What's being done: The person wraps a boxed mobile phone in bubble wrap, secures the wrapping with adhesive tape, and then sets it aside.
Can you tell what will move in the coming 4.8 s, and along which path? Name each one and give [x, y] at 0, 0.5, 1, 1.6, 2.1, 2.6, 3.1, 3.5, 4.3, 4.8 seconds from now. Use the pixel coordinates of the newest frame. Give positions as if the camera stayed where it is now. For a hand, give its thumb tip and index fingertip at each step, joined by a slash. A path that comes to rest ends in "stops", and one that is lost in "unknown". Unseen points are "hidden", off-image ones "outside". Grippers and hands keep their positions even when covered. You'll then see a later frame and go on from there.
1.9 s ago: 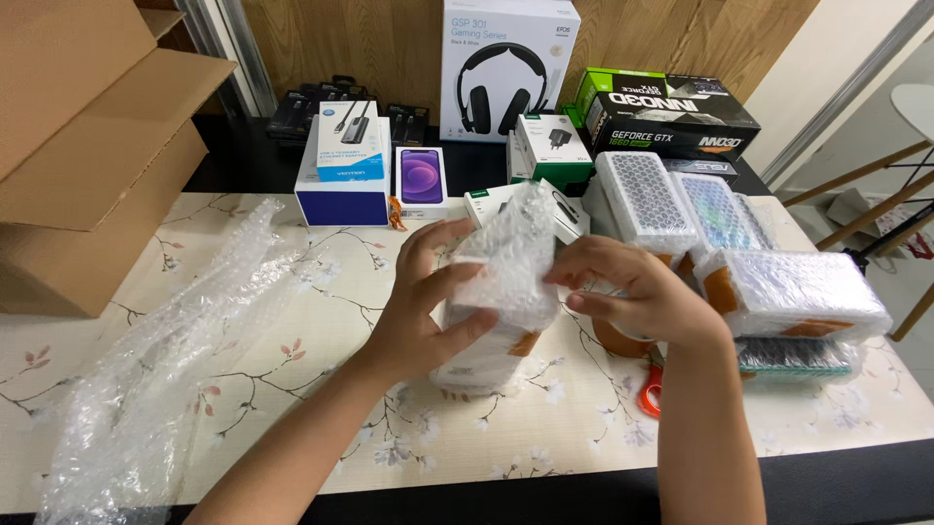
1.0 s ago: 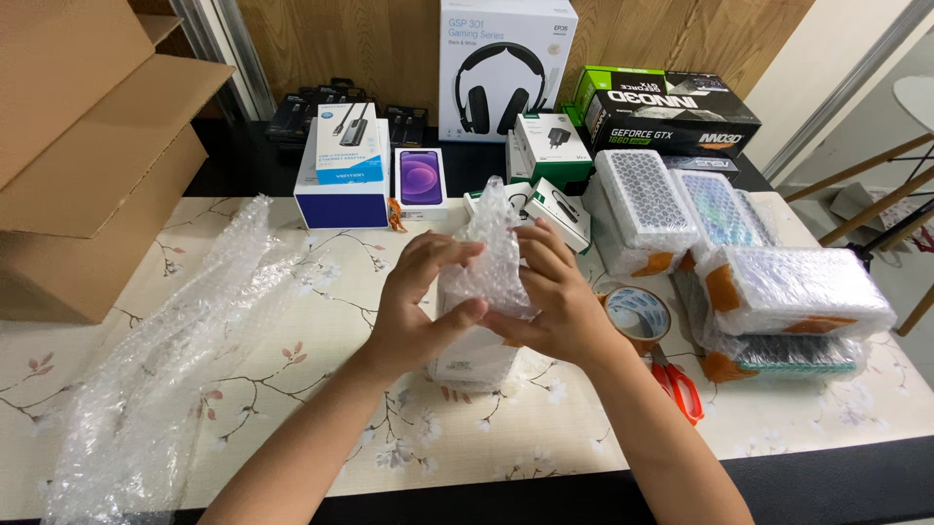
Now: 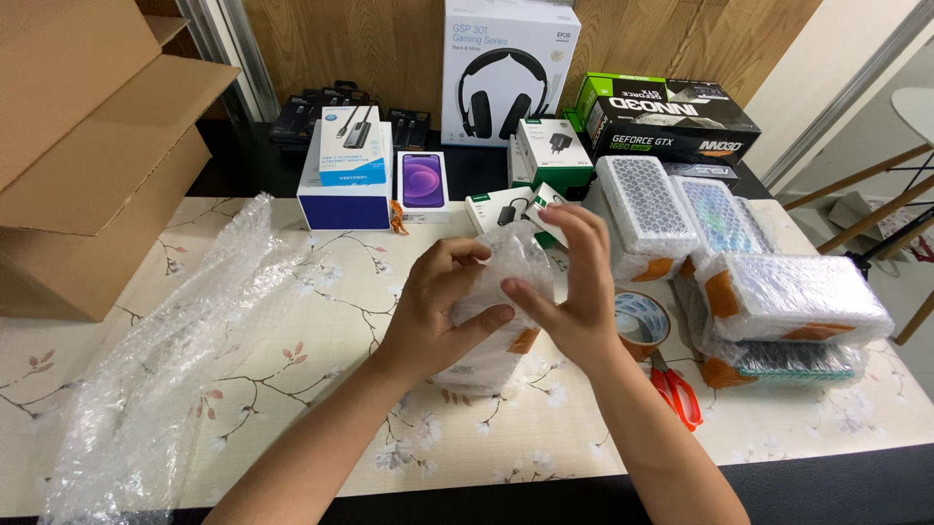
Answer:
bubble-wrapped white phone box: [489, 324] [491, 330] [488, 338] [498, 339] [500, 332] [492, 356] [454, 379] [479, 380] [486, 309] [470, 324]
left hand: [518, 311]/[491, 288] [516, 329]/[488, 273] [521, 346]/[500, 302] [518, 326]/[514, 302] [526, 337]/[500, 300] [498, 373]/[477, 348] [427, 382]/[421, 367] [482, 382]/[431, 302] [471, 348]/[477, 281] [518, 357]/[526, 344]
right hand: [504, 278]/[543, 214] [511, 283]/[532, 222] [509, 344]/[509, 334] [523, 268]/[517, 267] [535, 266]/[530, 256] [498, 328]/[497, 317] [478, 460]/[459, 462] [492, 356]/[518, 359] [519, 330]/[522, 250] [508, 348]/[530, 333]

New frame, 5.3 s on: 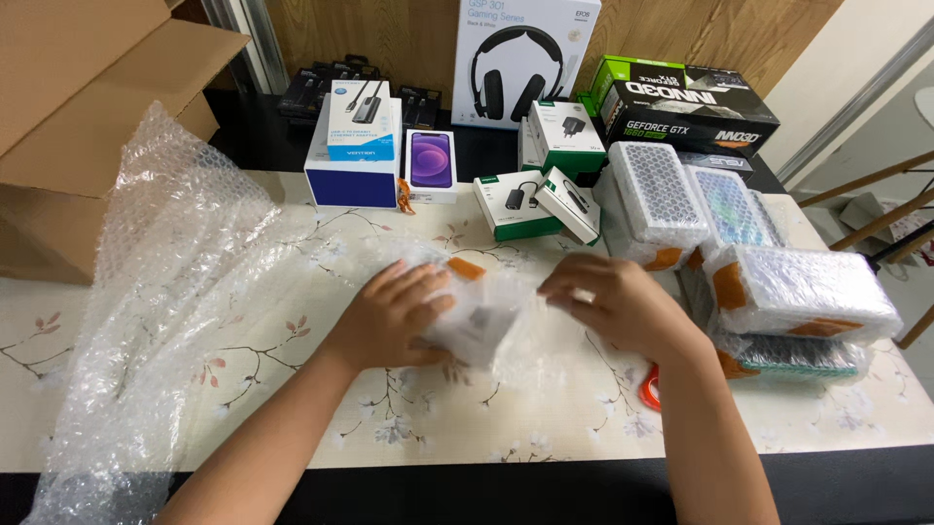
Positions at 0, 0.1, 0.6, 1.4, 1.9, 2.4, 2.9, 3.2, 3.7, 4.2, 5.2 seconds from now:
bubble-wrapped white phone box: [455, 306] [449, 296] [497, 296] [502, 301] [506, 308] [514, 304] [514, 304] [511, 311] stops
left hand: [452, 362]/[453, 298] [452, 340]/[440, 273] [447, 281]/[461, 264] [496, 272]/[494, 240] [521, 273]/[506, 236] [513, 240]/[498, 216] [528, 296]/[506, 260] [536, 300]/[512, 278] [529, 290]/[517, 291] [533, 290]/[528, 292] [544, 331]/[518, 218]
right hand: [547, 303]/[542, 296] [567, 274]/[563, 254] [510, 277]/[550, 196] [515, 296]/[531, 236] [532, 284]/[554, 279] [527, 279]/[582, 222] [535, 281]/[578, 241] [536, 284]/[562, 231] [536, 296]/[577, 248] [534, 279]/[570, 250] [540, 305]/[563, 289]

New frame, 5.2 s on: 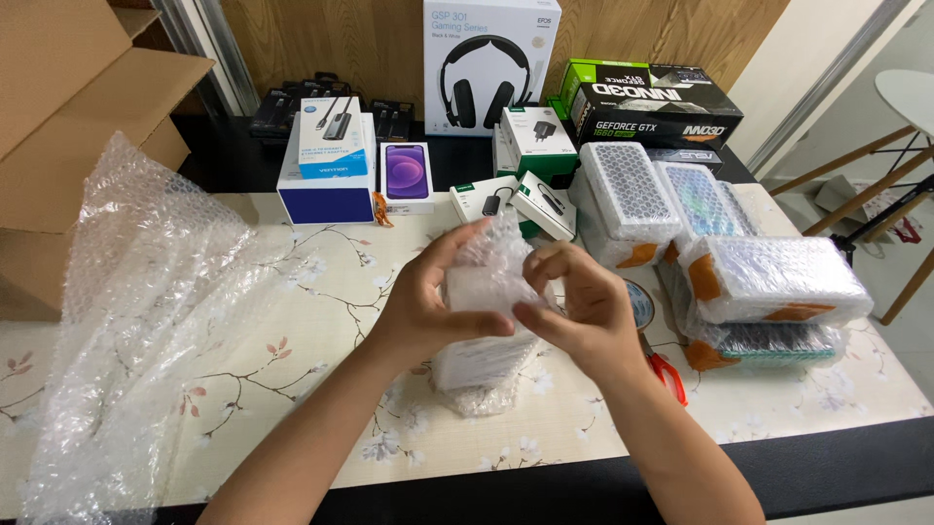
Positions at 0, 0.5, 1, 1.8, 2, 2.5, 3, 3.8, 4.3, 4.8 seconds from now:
bubble-wrapped white phone box: [486, 324] [487, 340] [500, 339] [493, 345] [491, 341] [483, 339] [490, 347] [498, 357] stops
left hand: [513, 339]/[484, 227] [526, 347]/[526, 291] [514, 330]/[487, 243] [513, 302]/[501, 300] [492, 290]/[474, 312] [496, 282]/[479, 300] [511, 298]/[469, 303] [496, 320]/[471, 337] [487, 308]/[505, 264] [476, 299]/[485, 301]
right hand: [509, 312]/[531, 294] [525, 330]/[535, 328] [524, 290]/[552, 228] [526, 344]/[520, 315] [514, 326]/[511, 307] [495, 337]/[518, 324] [504, 309]/[515, 308] [513, 295]/[523, 302] [509, 295]/[508, 262] [531, 309]/[499, 289]

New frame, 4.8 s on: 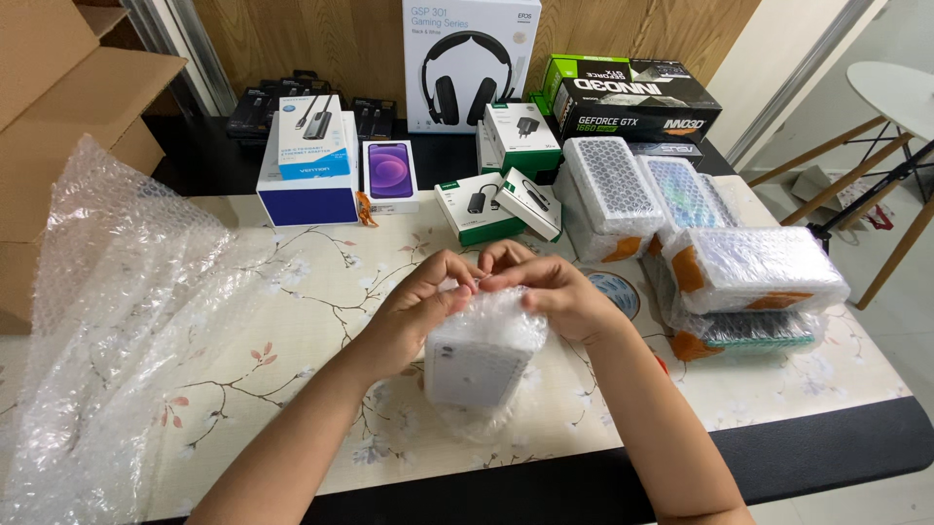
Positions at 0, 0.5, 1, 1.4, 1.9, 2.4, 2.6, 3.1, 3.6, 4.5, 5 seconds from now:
bubble-wrapped white phone box: [483, 353] [469, 347] [444, 338] [437, 347] [440, 346] [417, 307] [415, 302] [445, 366] [443, 374] [450, 364] [450, 369]
roll of brown tape: [609, 299] [609, 299] [609, 299] [609, 299] [609, 299] [609, 299] [609, 299] [609, 299] [609, 299] [606, 309] [595, 320]
left hand: [465, 294]/[474, 296] [511, 360]/[498, 269] [467, 376]/[456, 276] [464, 322]/[445, 292] [461, 307]/[456, 295] [455, 323]/[435, 244] [442, 301]/[433, 244] [433, 280]/[450, 264] [454, 318]/[452, 306] [502, 293]/[497, 295] [570, 302]/[550, 276]
right hand: [520, 302]/[488, 284] [504, 342]/[478, 261] [444, 365]/[453, 271] [464, 315]/[443, 277] [465, 308]/[456, 277] [446, 288]/[440, 267] [445, 294]/[439, 266] [463, 285]/[455, 272] [459, 292]/[456, 282] [562, 287]/[570, 289] [549, 289]/[552, 276]

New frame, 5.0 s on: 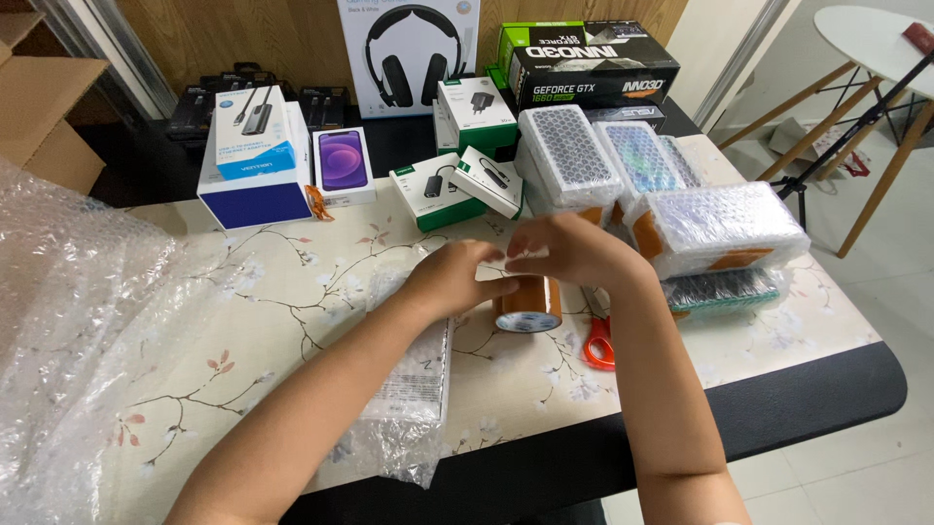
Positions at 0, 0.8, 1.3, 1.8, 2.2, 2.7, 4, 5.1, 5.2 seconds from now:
roll of brown tape: [528, 300] [533, 286] [518, 274] [527, 273] [503, 271] [485, 280] [487, 279] [492, 292] [492, 292]
left hand: [521, 282]/[503, 257] [506, 277]/[496, 288] [481, 258]/[472, 275] [464, 251]/[462, 282] [463, 259]/[435, 277] [441, 263]/[445, 267] [415, 261]/[416, 274] [429, 270]/[425, 279] [428, 271]/[424, 278]
right hand: [498, 270]/[504, 256] [511, 282]/[522, 288] [520, 298]/[517, 289] [519, 294]/[522, 291] [491, 290]/[498, 289] [480, 300]/[498, 295] [470, 276]/[484, 264] [600, 356]/[627, 365] [610, 361]/[630, 366]

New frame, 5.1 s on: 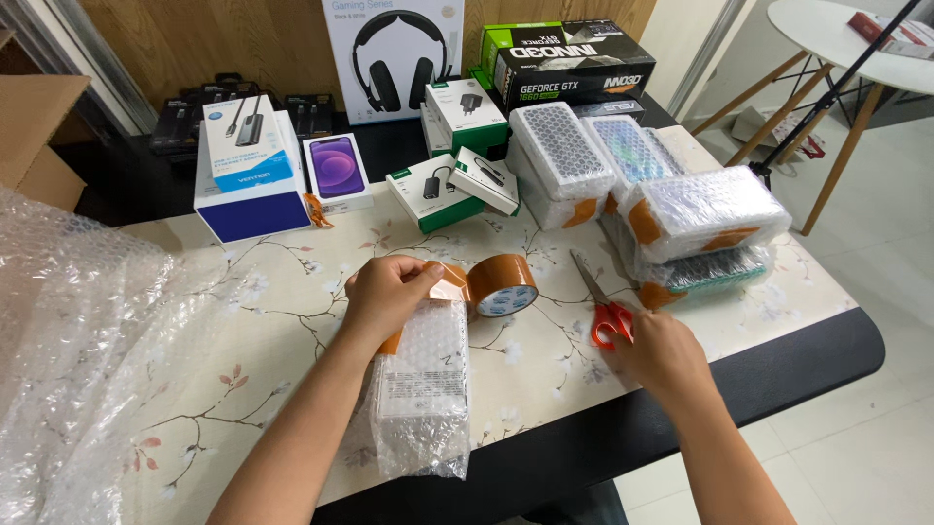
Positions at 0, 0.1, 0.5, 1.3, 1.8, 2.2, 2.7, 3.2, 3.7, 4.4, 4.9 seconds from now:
roll of brown tape: [502, 284] [502, 284] [502, 284] [527, 282] [535, 282] [557, 276] [575, 281] stops
red-handled scissors: [606, 311] [606, 311] [606, 311] [606, 311] [606, 311] [606, 311] [606, 311] [645, 310] [697, 304] [627, 345] [601, 318]
left hand: [442, 266]/[436, 276] [442, 268]/[435, 275] [445, 266]/[438, 271] [445, 263]/[444, 272] [468, 244]/[470, 256] [483, 240]/[480, 248] [524, 238]/[513, 248] [538, 239]/[530, 250] [530, 239]/[527, 246] [536, 230]/[530, 247] [525, 232]/[522, 237]
right hand: [607, 339]/[632, 345] [617, 342]/[636, 346] [531, 319]/[544, 246] [556, 286]/[552, 266] [558, 286]/[555, 265] [576, 276]/[578, 258] [583, 310]/[600, 277] [623, 337]/[640, 333] [655, 316]/[631, 320] [564, 336]/[527, 383] [555, 307]/[507, 345]

